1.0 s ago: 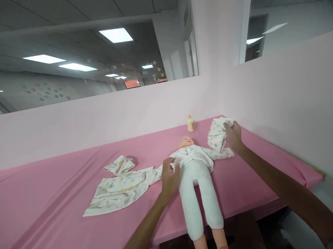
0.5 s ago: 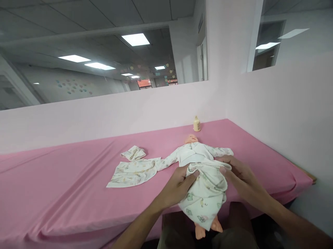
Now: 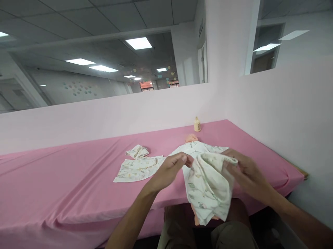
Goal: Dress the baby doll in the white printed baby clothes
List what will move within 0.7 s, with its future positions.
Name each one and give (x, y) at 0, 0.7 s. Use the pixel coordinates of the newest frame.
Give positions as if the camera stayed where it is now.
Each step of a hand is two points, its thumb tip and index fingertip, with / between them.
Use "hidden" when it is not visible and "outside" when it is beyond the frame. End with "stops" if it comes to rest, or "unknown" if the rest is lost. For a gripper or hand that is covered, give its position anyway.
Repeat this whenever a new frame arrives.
white printed baby pants: (208, 185) (220, 175)
left hand: (188, 157)/(194, 164) (217, 180)/(213, 172)
right hand: (223, 162)/(224, 168) (224, 134)/(235, 147)

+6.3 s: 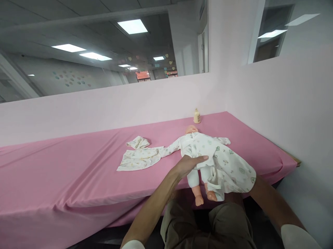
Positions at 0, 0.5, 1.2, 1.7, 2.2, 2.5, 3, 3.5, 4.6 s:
white printed baby pants: (225, 168) (222, 172) (207, 168) (205, 201) (203, 226) (203, 229) (206, 240) (200, 225) (186, 192)
left hand: (208, 159)/(207, 157) (212, 163)/(214, 164) (194, 154)/(200, 150) (193, 190)/(195, 183) (192, 221)/(197, 216) (183, 237)/(187, 231) (193, 223)/(197, 225) (196, 208)/(202, 205) (192, 187)/(190, 178)

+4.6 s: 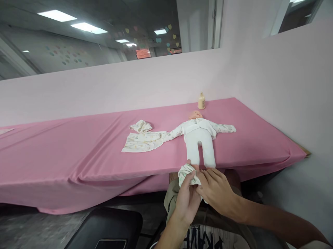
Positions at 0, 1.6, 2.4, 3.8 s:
white printed baby pants: (187, 175) (192, 161) (190, 170) (193, 163)
left hand: (194, 171)/(192, 163) (199, 171)/(189, 160) (208, 161)/(205, 151) (187, 139)/(183, 135)
right hand: (204, 183)/(197, 181) (199, 158)/(198, 150) (199, 184)/(195, 182) (193, 151)/(192, 153)

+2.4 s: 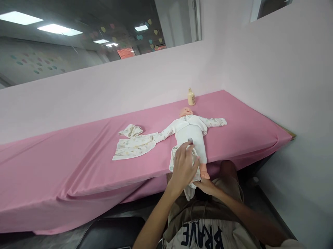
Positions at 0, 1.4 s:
white printed baby pants: (183, 169) (184, 163)
left hand: (199, 159)/(195, 149) (175, 139)/(171, 136)
right hand: (195, 181)/(190, 180) (183, 151)/(182, 152)

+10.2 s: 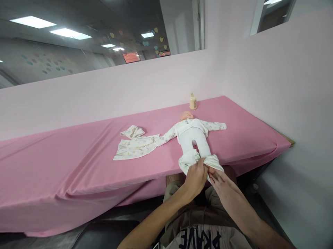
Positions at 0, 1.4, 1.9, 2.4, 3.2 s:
white printed baby pants: (201, 163) (200, 159) (202, 159) (203, 162) (200, 152)
left hand: (204, 166)/(206, 161) (201, 158)/(201, 152) (202, 172)/(202, 159) (187, 165)/(191, 160) (187, 142)/(186, 137)

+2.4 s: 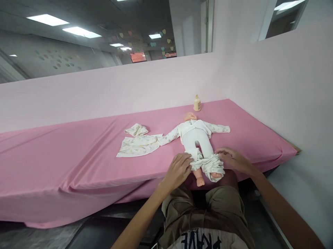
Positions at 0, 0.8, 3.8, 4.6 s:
white printed baby pants: (206, 165) (204, 154) (202, 151) (203, 149)
left hand: (190, 166)/(194, 162) (191, 143)/(190, 138) (183, 125)/(186, 127) (184, 124)/(188, 124)
right hand: (220, 155)/(215, 153) (211, 141)/(211, 143) (186, 128)/(186, 129) (212, 139)/(210, 141)

